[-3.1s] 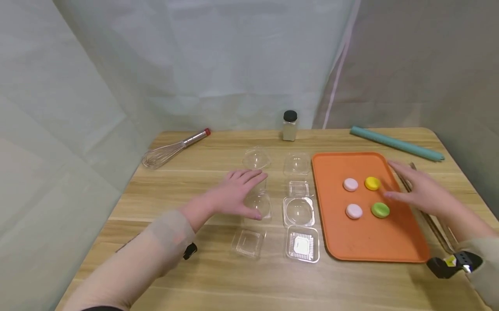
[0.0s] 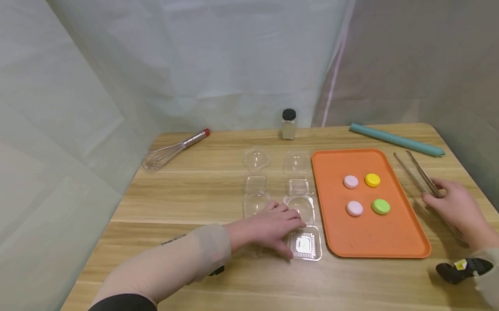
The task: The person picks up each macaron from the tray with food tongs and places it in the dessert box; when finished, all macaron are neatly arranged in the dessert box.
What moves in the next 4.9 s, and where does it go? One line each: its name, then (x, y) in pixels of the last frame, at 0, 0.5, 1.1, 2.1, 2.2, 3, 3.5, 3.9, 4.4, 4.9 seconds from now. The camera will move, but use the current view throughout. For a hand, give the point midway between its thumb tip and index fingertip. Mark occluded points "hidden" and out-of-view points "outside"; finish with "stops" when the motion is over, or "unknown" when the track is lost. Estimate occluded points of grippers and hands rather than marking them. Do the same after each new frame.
metal food tongs: (434, 196) (433, 195) (428, 197) (434, 213) (435, 213) (435, 220) (434, 213) (421, 207) (404, 211) (385, 223)
green macaron: (380, 206) (380, 206) (380, 206) (380, 206) (380, 206) (381, 205) (379, 201) (363, 198) (342, 206) (327, 226)
right hand: (420, 187) (409, 184) (399, 191) (406, 212) (407, 213) (405, 219) (405, 213) (390, 208) (369, 215) (351, 228)

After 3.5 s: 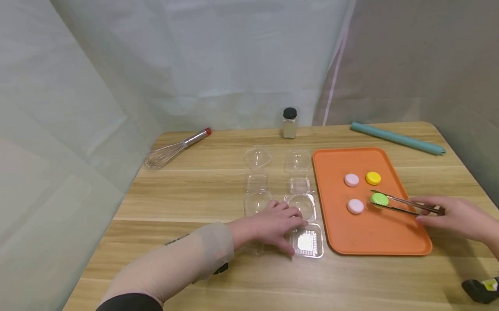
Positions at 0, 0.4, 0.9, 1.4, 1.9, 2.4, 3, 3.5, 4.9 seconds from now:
metal food tongs: (434, 211) (421, 205) (404, 209) (385, 222) (373, 223) (368, 227) (363, 228) (362, 230) (384, 222)
green macaron: (380, 200) (364, 196) (342, 205) (327, 225) (317, 228) (314, 236) (309, 237) stops
right hand: (405, 211) (390, 206) (369, 213) (351, 226) (341, 230) (336, 235) (331, 236) (327, 238) (348, 228)

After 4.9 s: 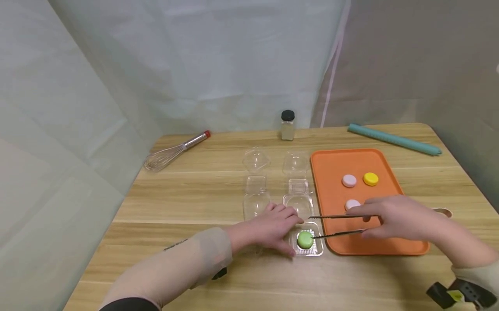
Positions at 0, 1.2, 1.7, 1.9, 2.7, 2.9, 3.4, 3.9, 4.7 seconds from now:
metal food tongs: (380, 221) (408, 207) (416, 206) (417, 206) (415, 212) (414, 210) (404, 206) (370, 206) (314, 217)
pink macaron: (352, 206) (352, 206) (352, 206) (352, 206) (353, 207) (351, 206) (341, 201) (309, 202) (262, 222)
left hand: (291, 239) (248, 236) (241, 237) stops
right hand: (346, 227) (373, 209) (383, 208) (381, 208) (379, 213) (378, 212) (369, 209) (337, 210) (289, 222)

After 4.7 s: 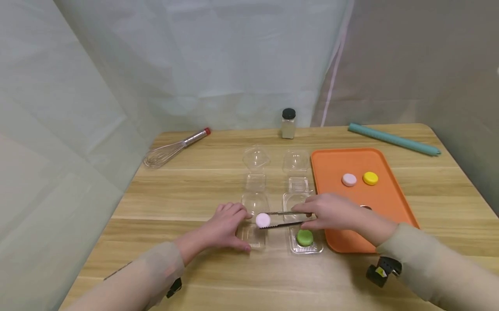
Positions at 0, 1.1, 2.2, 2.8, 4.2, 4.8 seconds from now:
metal food tongs: (315, 215) (304, 223) (350, 208) (373, 205) (417, 191) (423, 194)
pink macaron: (263, 220) (255, 231) stops
left hand: (242, 235) (242, 235) (243, 234) (245, 228) (273, 173) (284, 177)
right hand: (289, 221) (276, 230) (318, 214) (343, 205) (390, 187) (398, 190)

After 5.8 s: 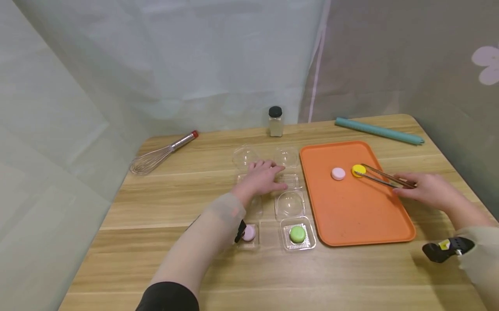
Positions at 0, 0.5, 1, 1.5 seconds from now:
metal food tongs: (410, 186) (409, 185) (408, 186) (399, 176)
yellow macaron: (359, 170) (359, 170) (358, 170) (350, 160)
right hand: (385, 185) (384, 185) (383, 187) (376, 175)

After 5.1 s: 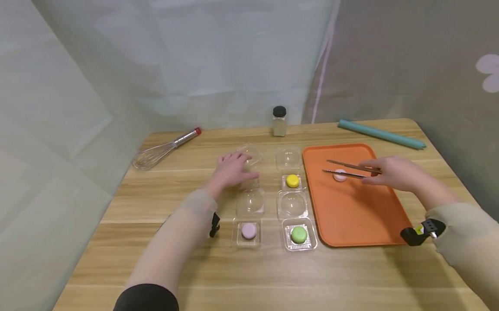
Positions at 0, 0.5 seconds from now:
metal food tongs: (379, 175) (391, 177)
left hand: (247, 165) (239, 172)
right hand: (353, 175) (366, 177)

